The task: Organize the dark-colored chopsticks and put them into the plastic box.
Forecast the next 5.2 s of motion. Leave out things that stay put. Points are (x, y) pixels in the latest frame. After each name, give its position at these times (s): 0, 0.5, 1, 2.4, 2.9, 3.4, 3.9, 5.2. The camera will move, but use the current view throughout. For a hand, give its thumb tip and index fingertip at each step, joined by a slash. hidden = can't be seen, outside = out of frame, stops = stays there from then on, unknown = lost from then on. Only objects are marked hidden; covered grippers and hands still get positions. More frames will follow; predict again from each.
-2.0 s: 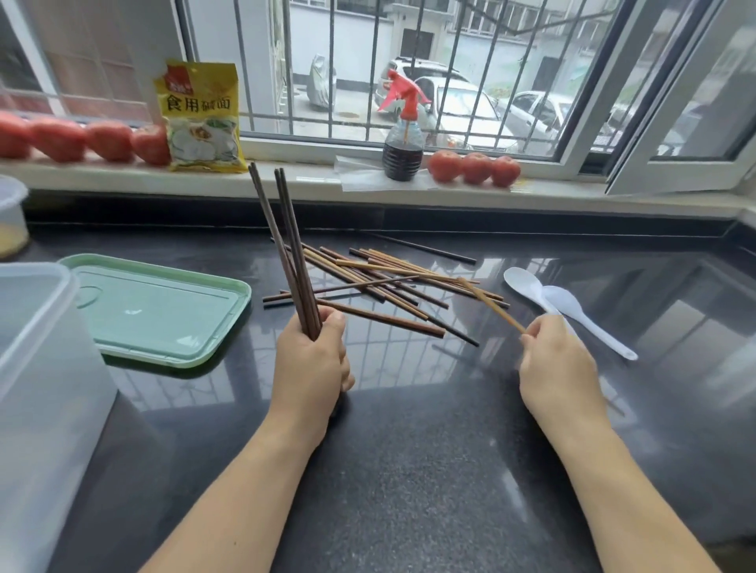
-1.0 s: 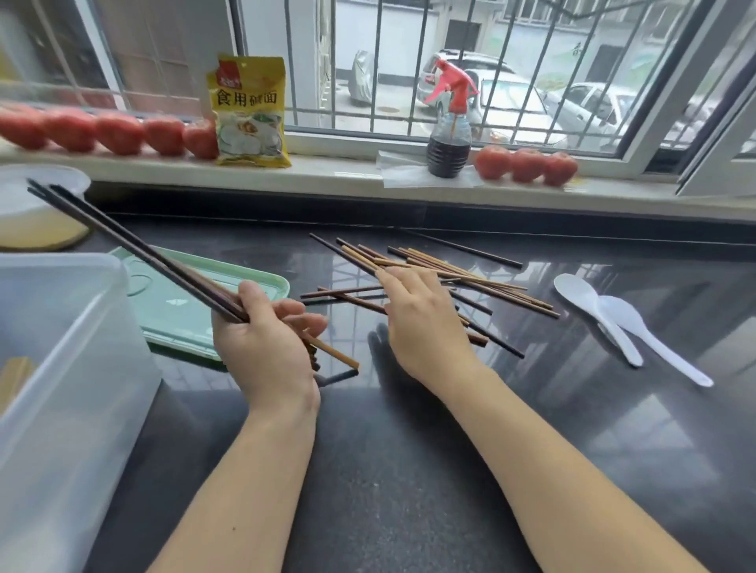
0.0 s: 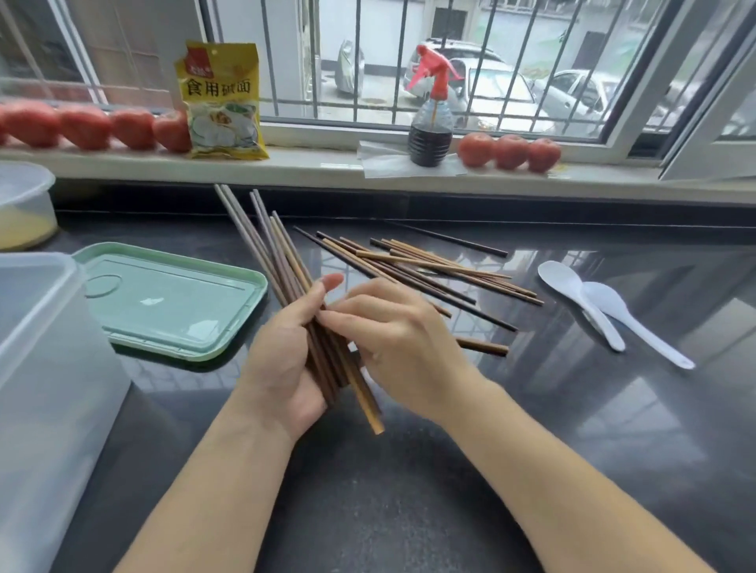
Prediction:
large bundle of dark chopsticks: (295, 301) (312, 267) (317, 298) (282, 294) (285, 290) (289, 290) (290, 290) (326, 286)
reddish brown chopstick: (463, 343) (404, 332) (344, 307) hidden hidden hidden hidden hidden
handful of brown and black chopsticks: (455, 271) (455, 271) (455, 271) (459, 268) (446, 264) (450, 267) (460, 259) (468, 231)
left hand: (323, 284)/(350, 278) (325, 287)/(330, 305) (341, 296)/(353, 289) (313, 289)/(314, 279) (322, 286)/(322, 278) (321, 286)/(321, 279) (323, 287)/(323, 280) (358, 281)/(362, 288)
right hand: (348, 322)/(328, 311) (416, 326)/(412, 327) (362, 293)/(347, 293) (425, 264)/(409, 262) (442, 250)/(434, 249) (451, 268)/(443, 269) (435, 257)/(428, 254) (436, 164)/(446, 195)

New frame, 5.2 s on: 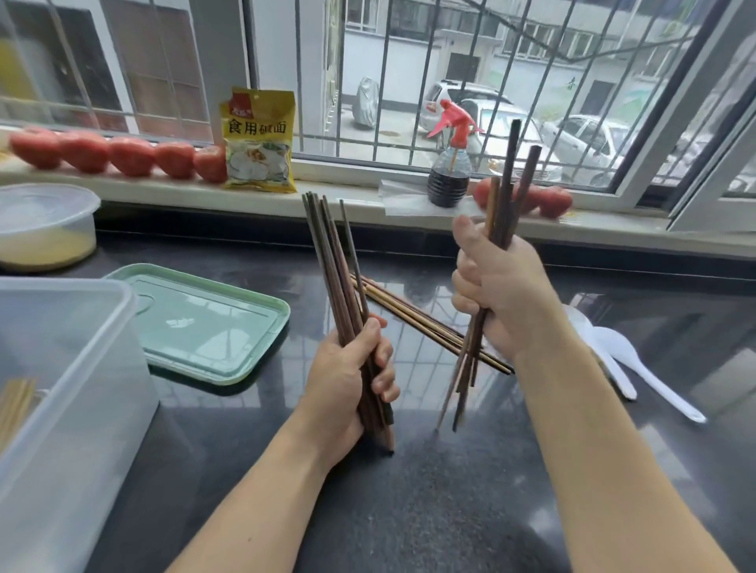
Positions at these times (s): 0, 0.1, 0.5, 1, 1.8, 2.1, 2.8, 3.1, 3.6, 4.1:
large bundle of dark chopsticks: (351, 321) (351, 323) (347, 338) (327, 327) (342, 301) (384, 306) (286, 296) (282, 296) (274, 305) (283, 303)
handful of brown and black chopsticks: (488, 278) (516, 257) (447, 359) (352, 369) hidden hidden hidden hidden hidden hidden
small bunch of mixed chopsticks: (425, 323) (425, 323) (425, 323) (425, 323) (425, 323) (425, 323) (427, 324) (417, 327) (417, 333) (434, 362)
left hand: (381, 319)/(384, 324) (384, 320)/(383, 333) (374, 317)/(382, 335) (355, 302)/(362, 320) (379, 330)/(364, 337) (397, 337)/(404, 327) (322, 306)/(316, 318) (316, 304)/(310, 313) (311, 306)/(308, 314) (318, 309)/(314, 314)
right hand: (461, 217)/(470, 246) (486, 215)/(484, 242) (415, 314)/(424, 320) (357, 375)/(334, 341) (421, 313)/(417, 300) (363, 332)/(358, 314) (453, 326)/(446, 312) (416, 339)/(403, 309) (409, 332)/(416, 308) (414, 356)/(401, 346)

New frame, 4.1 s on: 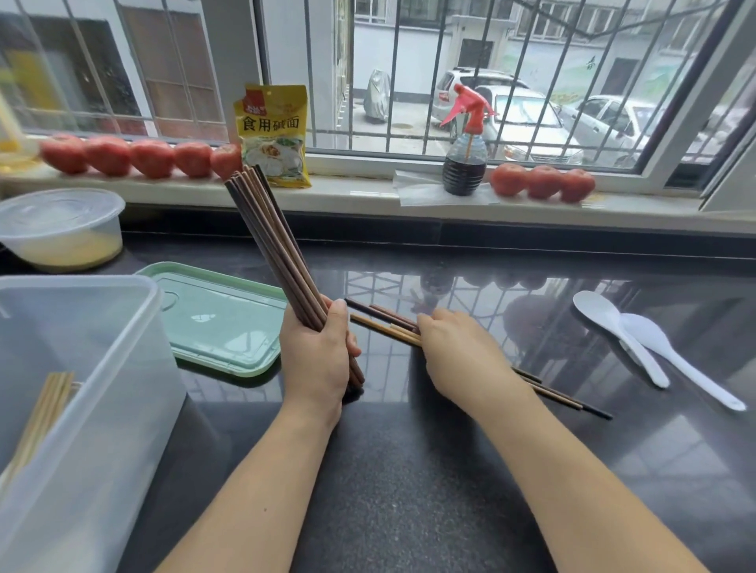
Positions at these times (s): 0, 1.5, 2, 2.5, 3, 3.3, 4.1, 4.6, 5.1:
large bundle of dark chopsticks: (302, 295) hidden (349, 297) (420, 200) (436, 324) (434, 324) (436, 312) (343, 256) (239, 121)
clear plastic box with handle: (74, 408) (74, 408) (74, 408) (74, 408) (74, 408) (74, 408) (74, 408) (102, 446) (331, 400)
small bunch of mixed chopsticks: (455, 351) hidden (382, 394) hidden hidden hidden hidden hidden hidden

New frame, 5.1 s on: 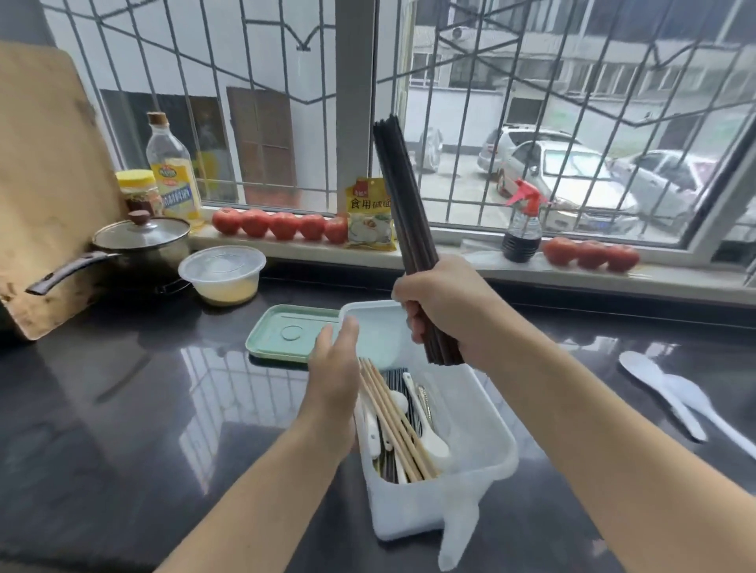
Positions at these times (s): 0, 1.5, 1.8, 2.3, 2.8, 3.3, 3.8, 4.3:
large bundle of dark chopsticks: (417, 248) (274, 424) (282, 433) (268, 427) (271, 424) (290, 435) (283, 440) (282, 439)
light brown chopstick: hidden (398, 368) (400, 420) (390, 425) stops
dark brown chopstick: hidden hidden hidden (286, 409) (292, 412) (409, 400) (397, 412) (400, 407)
left hand: (362, 298)/(352, 311) (289, 391)/(291, 398) (301, 397)/(293, 404) (287, 395)/(282, 391) (299, 407)/(297, 396) (309, 397)/(303, 402) (303, 400)/(299, 402) (303, 401)/(298, 400)
right hand: (400, 300)/(404, 292) (421, 395)/(426, 401) (445, 436)/(449, 450) (342, 343)/(344, 359) (282, 363)/(309, 383) (378, 355)/(397, 368) (388, 418)/(423, 435) (394, 397)/(414, 418)

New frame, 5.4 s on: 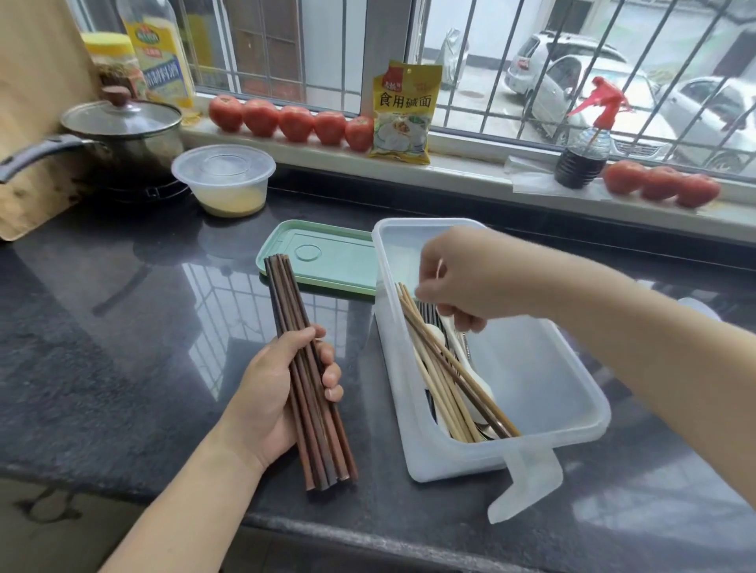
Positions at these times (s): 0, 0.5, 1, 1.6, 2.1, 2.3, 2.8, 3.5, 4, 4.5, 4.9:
dark brown chopstick: hidden (314, 354) (430, 151) (457, 372) hidden hidden hidden hidden hidden hidden hidden
dark brown chopstick: hidden hidden hidden (329, 366) (317, 334) (344, 292) (444, 335) hidden hidden hidden hidden
light brown chopstick: hidden hidden hidden hidden hidden (339, 402) (327, 374) (319, 349) (473, 233) (478, 274) (471, 349)
left hand: (321, 332)/(325, 333) (332, 330)/(338, 329) (323, 330)/(318, 333) (329, 343)/(332, 326) (336, 348)/(339, 320) (335, 342)/(340, 328) (326, 332)/(332, 333) (327, 346)/(334, 338) (328, 335)/(327, 330) (338, 342)/(339, 337) (328, 337)/(334, 329)
right hand: (425, 287)/(433, 301) (289, 308)/(306, 312) (441, 104)/(429, 120) (429, 292)/(442, 304) (294, 310)/(309, 315) (333, 219)/(338, 246) (408, 291)/(434, 309) (301, 293)/(307, 304) (465, 172)/(471, 199) (451, 203)/(462, 229) (415, 298)/(442, 317)

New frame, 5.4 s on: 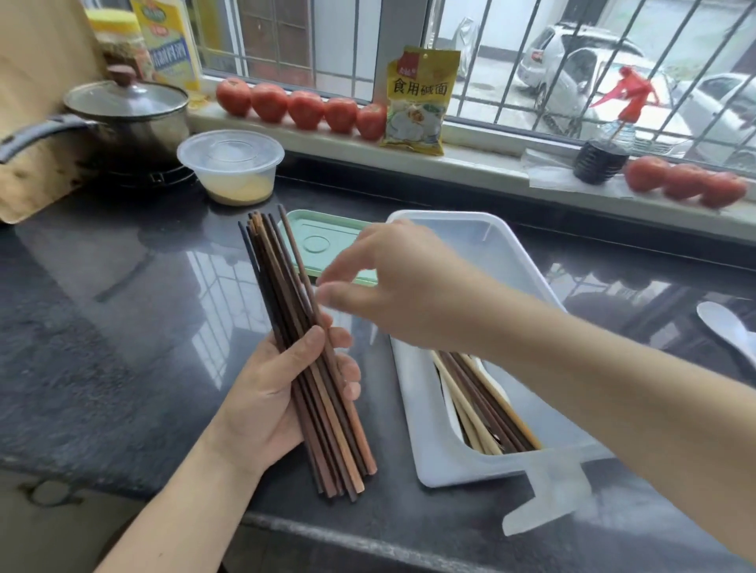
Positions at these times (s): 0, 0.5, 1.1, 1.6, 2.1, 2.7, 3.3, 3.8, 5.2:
large bundle of dark chopsticks: (306, 357) (303, 368) (304, 367) (305, 360) (300, 344) (297, 265) (313, 288) (306, 283) (306, 286)
reddish brown chopstick: (326, 337) (505, 120) (470, 366) hidden hidden hidden hidden hidden hidden
dark brown chopstick: hidden hidden hidden (321, 342) (342, 296) (617, 122) (473, 373) hidden hidden
dark brown chopstick: hidden hidden hidden hidden hidden hidden hidden (335, 263) (350, 270)
left hand: (334, 331)/(339, 320) (317, 320)/(313, 321) (319, 317)/(319, 310) (319, 320)/(323, 319) (319, 303)/(323, 302) (324, 298)/(317, 310) (340, 313)/(333, 337) (346, 322)/(348, 332) (344, 316)/(349, 327)
right hand: (310, 286)/(318, 297) (522, 56)/(504, 81) (430, 292)/(458, 315) (325, 282)/(338, 284) (335, 238)/(346, 263) (637, 18)/(597, 49) (439, 292)/(463, 316) (334, 267)/(356, 287) (334, 270)/(368, 297)

